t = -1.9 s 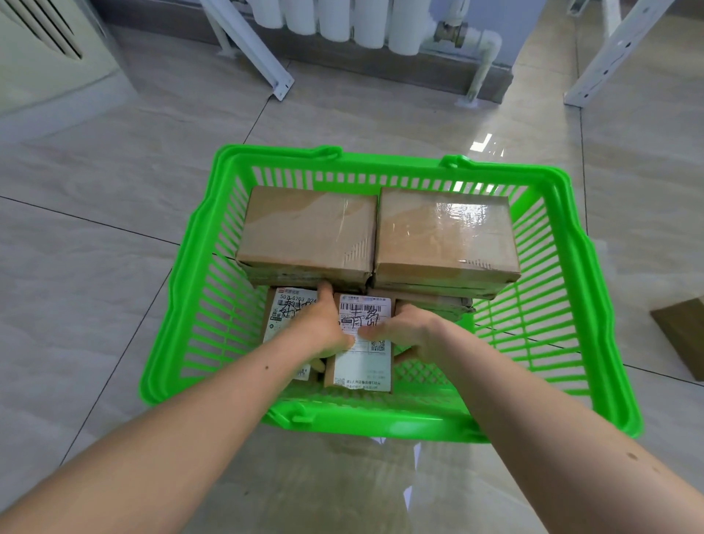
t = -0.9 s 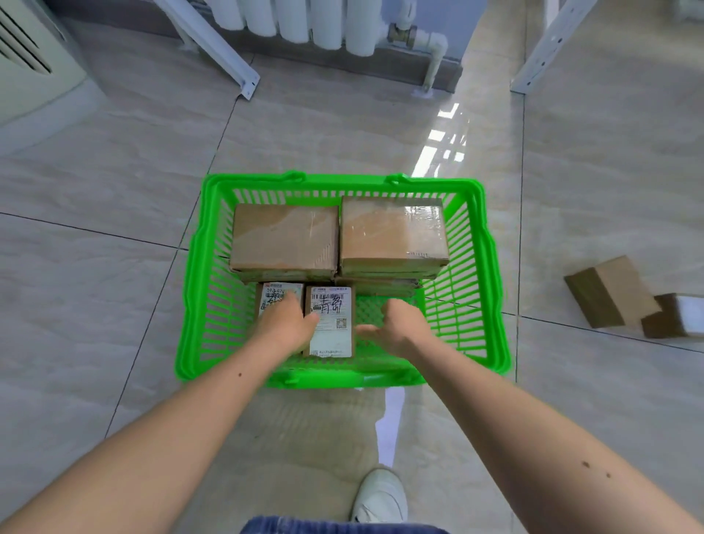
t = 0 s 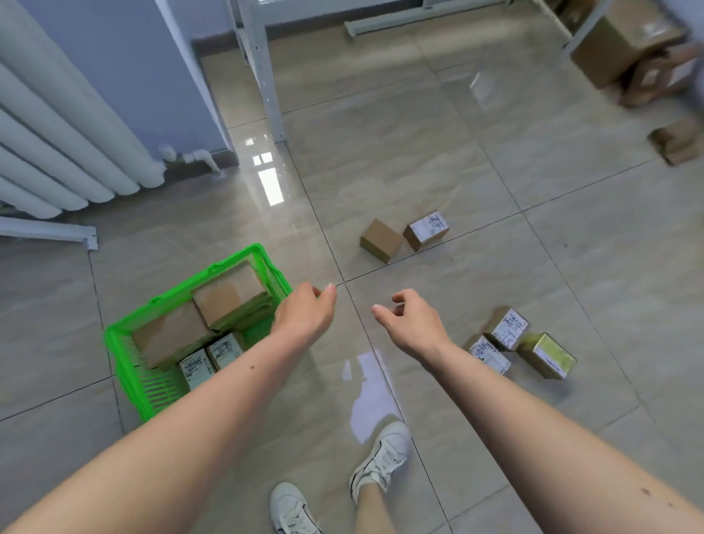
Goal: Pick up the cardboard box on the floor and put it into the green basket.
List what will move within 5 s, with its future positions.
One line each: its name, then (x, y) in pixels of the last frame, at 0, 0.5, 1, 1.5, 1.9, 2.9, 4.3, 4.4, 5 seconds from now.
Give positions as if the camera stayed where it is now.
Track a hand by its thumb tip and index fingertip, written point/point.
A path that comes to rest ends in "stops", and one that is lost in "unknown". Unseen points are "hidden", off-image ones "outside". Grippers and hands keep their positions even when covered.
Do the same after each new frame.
small cardboard box with scribbled white barcode label: (426, 230) (426, 230) (426, 230) (426, 230) (427, 232) (448, 147) (236, 348) (225, 356) (246, 338)
left hand: (331, 282)/(322, 297) (456, 201)/(440, 221) (455, 186)/(439, 198) (433, 215)/(419, 212) (427, 222)/(419, 215) (443, 136)/(439, 128) (230, 351)/(194, 321) (223, 357)/(185, 329) (247, 340)/(234, 335)
right hand: (374, 302)/(392, 294) (505, 222)/(512, 227) (481, 198)/(491, 206) (443, 225)/(452, 231) (429, 229)/(429, 233) (459, 143)/(455, 139) (241, 337)/(246, 322) (230, 346)/(240, 326) (246, 342)/(255, 322)

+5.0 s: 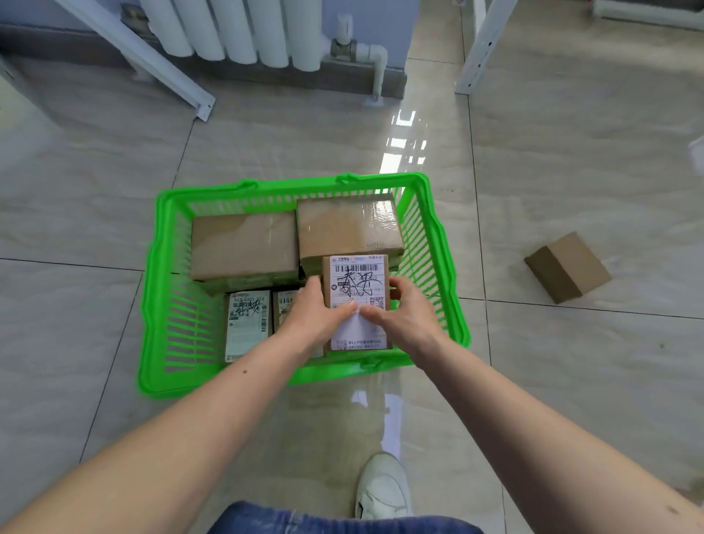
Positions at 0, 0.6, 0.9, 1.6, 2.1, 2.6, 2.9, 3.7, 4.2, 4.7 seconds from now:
small cardboard box with scribbled white barcode label: (356, 303) (351, 315) (350, 313) (351, 319) (356, 314) stops
left hand: (358, 307)/(335, 289) (348, 312)/(320, 299) (349, 311)/(324, 289) (349, 316)/(322, 291) (416, 265)/(398, 275) outside outside outside outside/(689, 485) outside
right hand: (357, 309)/(378, 286) (351, 317)/(360, 312) (355, 313)/(362, 308) (364, 318)/(377, 317) (464, 279)/(470, 278) outside unknown

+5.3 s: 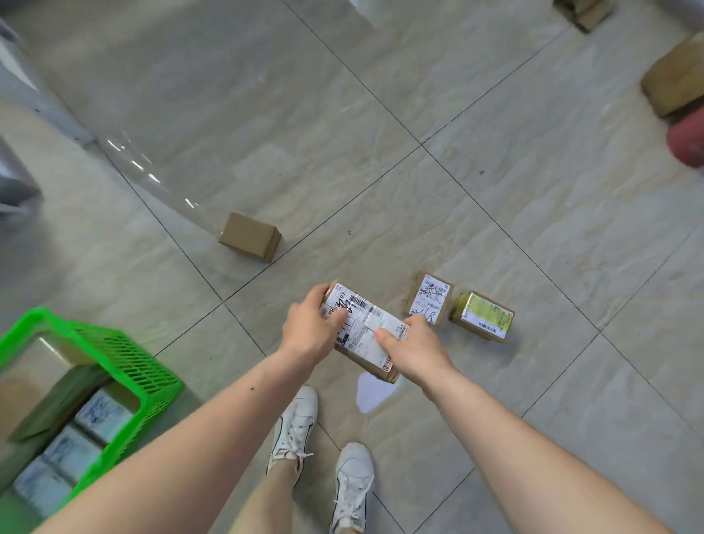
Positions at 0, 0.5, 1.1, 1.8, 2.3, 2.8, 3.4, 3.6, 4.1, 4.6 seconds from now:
flat cardboard box with white label: (365, 330) (127, 419) outside (106, 395) (99, 384) (89, 380) (129, 379) (131, 376) (131, 379) (116, 375)
left hand: (346, 309)/(337, 288) (65, 413)/(76, 374) outside (110, 390)/(92, 387) (96, 372)/(71, 373) (98, 377)/(57, 371) (111, 377)/(93, 370) (112, 378)/(92, 369) (121, 383)/(99, 372) (25, 423)/(31, 411)
right hand: (378, 328)/(400, 325) (148, 403)/(190, 386) (17, 500)/(34, 448) (111, 412)/(124, 385) (102, 396)/(110, 382) (100, 393)/(107, 370) (126, 386)/(133, 355) (128, 381)/(139, 345) (124, 391)/(142, 376) (61, 423)/(88, 405)

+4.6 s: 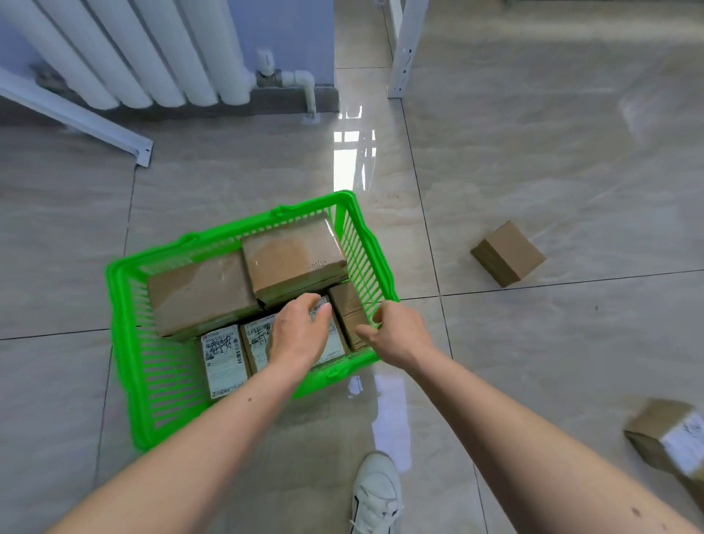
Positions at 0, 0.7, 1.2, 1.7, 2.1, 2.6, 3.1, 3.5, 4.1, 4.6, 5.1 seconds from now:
plain brown cardboard box: (507, 253) (507, 253) (507, 253) (507, 253) (507, 253) (509, 251) (602, 210) (698, 150) (496, 228) (147, 353) (178, 365)
left hand: (327, 302)/(319, 293) outside outside (690, 159)/(637, 165) (544, 221)/(515, 208) (513, 243)/(489, 235) (611, 195)/(567, 183) outside/(641, 106) (529, 251)/(349, 156) (162, 376)/(67, 286) (181, 377)/(129, 336)
right hand: (357, 324)/(376, 322) outside outside outside (592, 238)/(594, 237) (538, 248)/(533, 252) (639, 203)/(642, 211) outside (575, 241)/(549, 206) (143, 387)/(210, 347) (183, 384)/(213, 357)

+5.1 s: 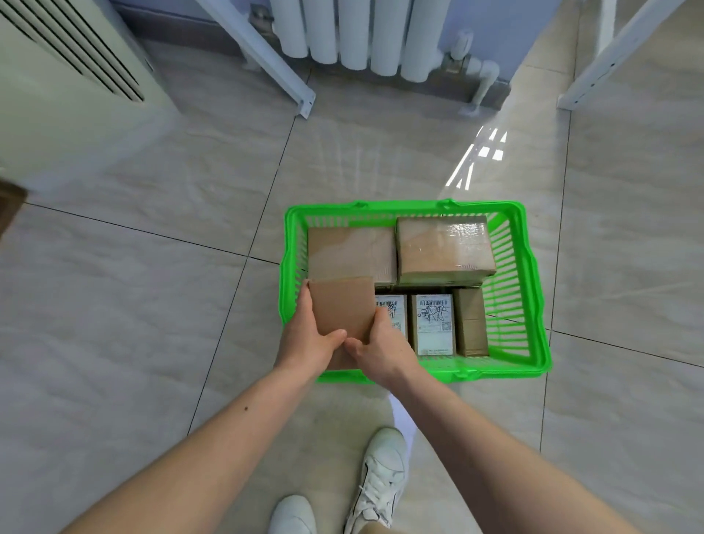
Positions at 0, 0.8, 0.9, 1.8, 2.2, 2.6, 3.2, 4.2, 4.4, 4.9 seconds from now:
left hand: (344, 333)/(306, 280) (342, 332)/(311, 290) (339, 334)/(317, 310) (480, 231)/(430, 208) unknown
right hand: (348, 340)/(369, 323) (356, 327)/(366, 320) (348, 331)/(364, 319) (580, 337)/(617, 386) unknown

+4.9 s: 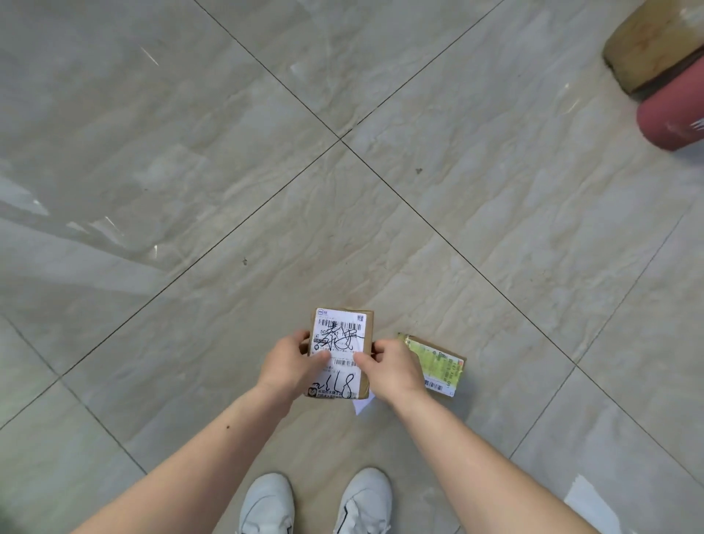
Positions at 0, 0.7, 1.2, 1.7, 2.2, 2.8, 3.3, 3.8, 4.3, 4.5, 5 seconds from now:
cardboard box with handwritten numbers on label: (340, 353) outside hidden hidden outside outside stops
left hand: (324, 356)/(326, 341) outside unknown
right hand: (357, 352)/(359, 358) outside unknown

